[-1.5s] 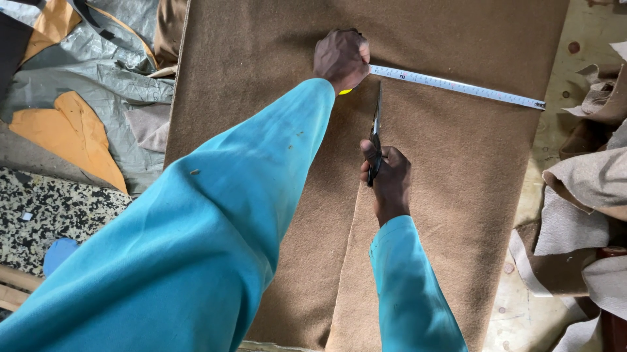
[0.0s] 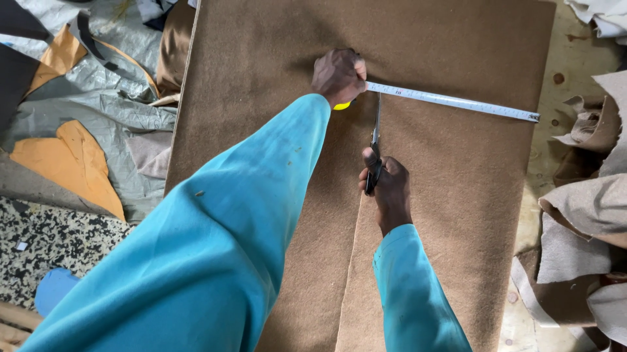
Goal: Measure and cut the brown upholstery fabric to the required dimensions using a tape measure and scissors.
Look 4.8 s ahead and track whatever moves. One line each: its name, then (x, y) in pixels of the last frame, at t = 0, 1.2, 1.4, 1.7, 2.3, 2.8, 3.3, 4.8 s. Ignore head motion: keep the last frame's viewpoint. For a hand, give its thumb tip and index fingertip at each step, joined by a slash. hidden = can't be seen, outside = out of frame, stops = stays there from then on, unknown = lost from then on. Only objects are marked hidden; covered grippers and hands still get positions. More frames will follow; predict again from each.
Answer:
yellow tape measure: (342, 103) (345, 91) (346, 89) (344, 83) (345, 78) (346, 74) (347, 65) (349, 51)
black-handled scissors: (375, 147) (379, 132) (378, 131) (379, 129) (380, 120) (382, 112) (383, 102) (385, 88)
left hand: (362, 85)/(364, 83) (365, 72)/(367, 72) (366, 71)/(368, 70) (366, 67)/(368, 65) (369, 63)/(368, 60) (370, 58)/(369, 55) (371, 48)/(370, 45) (374, 36)/(373, 33)
right hand: (365, 148)/(370, 172) (369, 133)/(373, 156) (368, 132)/(373, 156) (367, 133)/(373, 155) (368, 122)/(374, 146) (369, 114)/(375, 136) (373, 103)/(381, 129) (372, 89)/(384, 114)

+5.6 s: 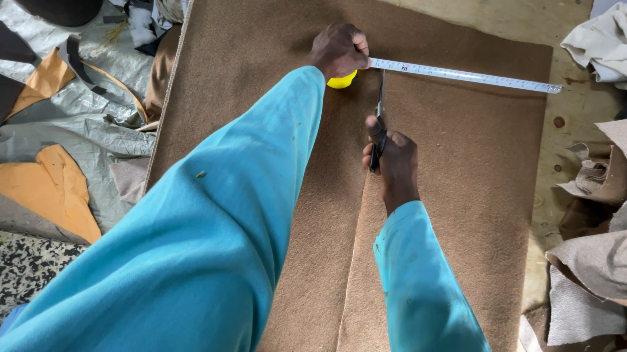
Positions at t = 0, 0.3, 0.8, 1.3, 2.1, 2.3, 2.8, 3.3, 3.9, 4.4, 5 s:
yellow tape measure: (342, 79) (341, 78) (343, 74) (344, 71) (347, 63) (346, 62) stops
black-handled scissors: (379, 119) (379, 119) (380, 115) (381, 112) (384, 104) (383, 102) (384, 96) stops
left hand: (368, 64)/(366, 61) (369, 63)/(367, 60) (369, 60)/(368, 57) (370, 56)/(370, 53) (373, 50)/(371, 46) (373, 49)/(371, 46) stops
right hand: (369, 117)/(371, 142) (366, 118)/(379, 145) (371, 113)/(370, 136) (370, 113)/(378, 137) (372, 102)/(378, 127) (372, 100)/(378, 126) (373, 94)/(374, 118) (371, 93)/(380, 119) (372, 94)/(382, 120) (374, 88)/(381, 116) (373, 87)/(385, 114)

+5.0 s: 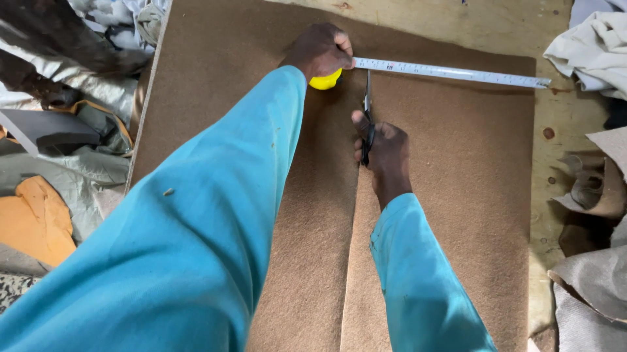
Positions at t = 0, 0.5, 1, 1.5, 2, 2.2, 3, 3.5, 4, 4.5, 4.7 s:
yellow tape measure: (325, 79) (325, 78) (324, 77) (324, 77) (326, 78) (326, 77) (329, 65) (331, 65) (330, 61) stops
black-handled scissors: (367, 115) (368, 113) (368, 114) (368, 114) (369, 114) (369, 113) (369, 100) (369, 91) (370, 91) (371, 86) (372, 79)
left hand: (353, 65)/(350, 62) (353, 64)/(350, 62) (355, 63)/(350, 60) (354, 64)/(350, 60) (355, 64)/(351, 61) (355, 64)/(351, 60) (357, 51)/(354, 49) (359, 47)/(354, 45) (355, 44)/(352, 42) stops
right hand: (353, 111)/(368, 138) (354, 110)/(365, 137) (353, 110)/(364, 138) (353, 111)/(364, 139) (354, 109)/(365, 139) (355, 108)/(365, 137) (356, 95)/(364, 123) (356, 83)/(365, 111) (356, 84)/(367, 113) (356, 84)/(369, 111) (358, 70)/(365, 99)

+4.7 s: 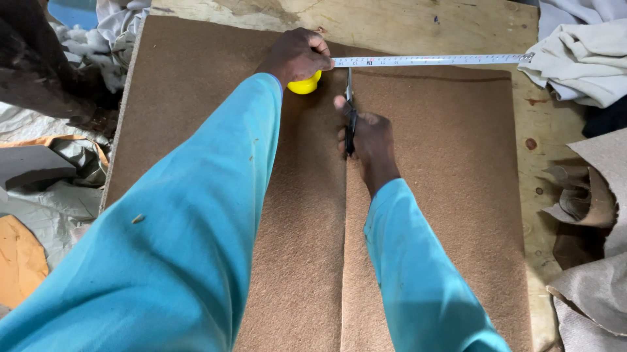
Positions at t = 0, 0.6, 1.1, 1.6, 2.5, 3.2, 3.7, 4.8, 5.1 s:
yellow tape measure: (305, 83) (304, 79) (307, 81) (305, 91) outside outside outside outside outside
black-handled scissors: (350, 106) (348, 91) (354, 88) (358, 222) outside hidden hidden outside outside
left hand: (330, 65)/(327, 64) (334, 58)/(331, 57) (334, 67)/(331, 66) (331, 66)/(324, 66) outside outside outside outside outside
right hand: (335, 98)/(345, 126) (336, 78)/(348, 103) (334, 87)/(345, 112) (337, 215)/(339, 229) outside outside outside outside outside

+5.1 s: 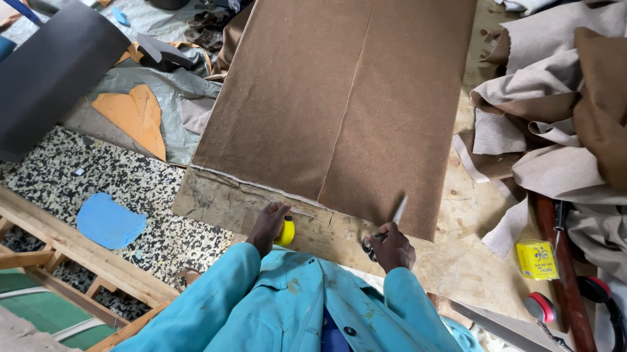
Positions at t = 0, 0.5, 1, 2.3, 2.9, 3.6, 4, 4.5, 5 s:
yellow tape measure: (284, 231) (296, 225) (338, 219) (382, 223) stops
black-handled scissors: (390, 229) (435, 242) (425, 217) stops
large brown fabric with grey backing: (394, 108) (394, 108) (394, 108) (438, 114) (356, 82) (406, 120) (449, 175) (425, 156) (408, 133)
smaller brown fabric panel: (286, 88) (286, 88) (286, 88) (292, 73) (278, 59) (278, 59) (304, 68) (311, 108) (307, 71)
left hand: (294, 204)/(290, 216) (308, 205)/(295, 202) (325, 207)/(321, 194) (304, 175)/(306, 183) (364, 140)/(370, 133) (359, 146)/(353, 162) (333, 110)/(356, 123) (325, 218)/(313, 180) (237, 90)/(246, 87)
right hand: (369, 239)/(380, 234) (418, 242)/(434, 242) (336, 223)/(346, 211) (585, 177)/(586, 189) (445, 114)/(431, 122) (512, 105)/(522, 110) outside outside outside/(615, 156)

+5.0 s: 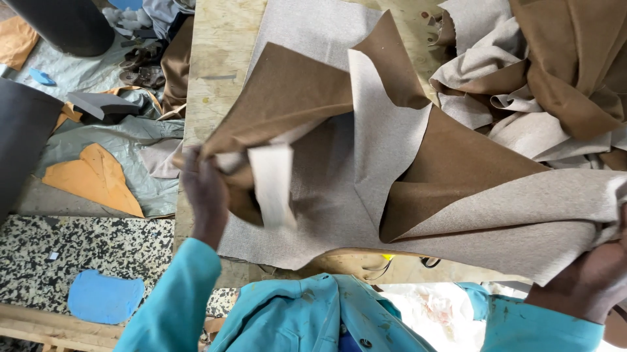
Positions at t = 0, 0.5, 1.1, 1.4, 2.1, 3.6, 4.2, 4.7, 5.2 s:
large brown fabric with grey backing: (392, 161) (354, 161) (339, 155) (335, 143) (327, 148) (341, 137) (387, 143) (382, 103) (383, 99)
smaller brown fabric panel: (274, 122) (197, 132) (124, 134) (204, 186) stops
left hand: (207, 159)/(215, 153) (109, 142)/(96, 133) (150, 123)/(149, 119) (308, 189)/(300, 177) (366, 219)/(370, 213) (387, 178)/(363, 173) (447, 198)/(434, 174) (496, 41)/(454, 73) (480, 14)/(461, 8)
right hand: outside/(599, 175) (469, 177)/(475, 169) (442, 175)/(443, 168) (396, 186)/(399, 177) (376, 178)/(375, 177) (330, 218)/(377, 162) (449, 159)/(444, 170) (440, 117)/(478, 57) (465, 38)/(467, 15)

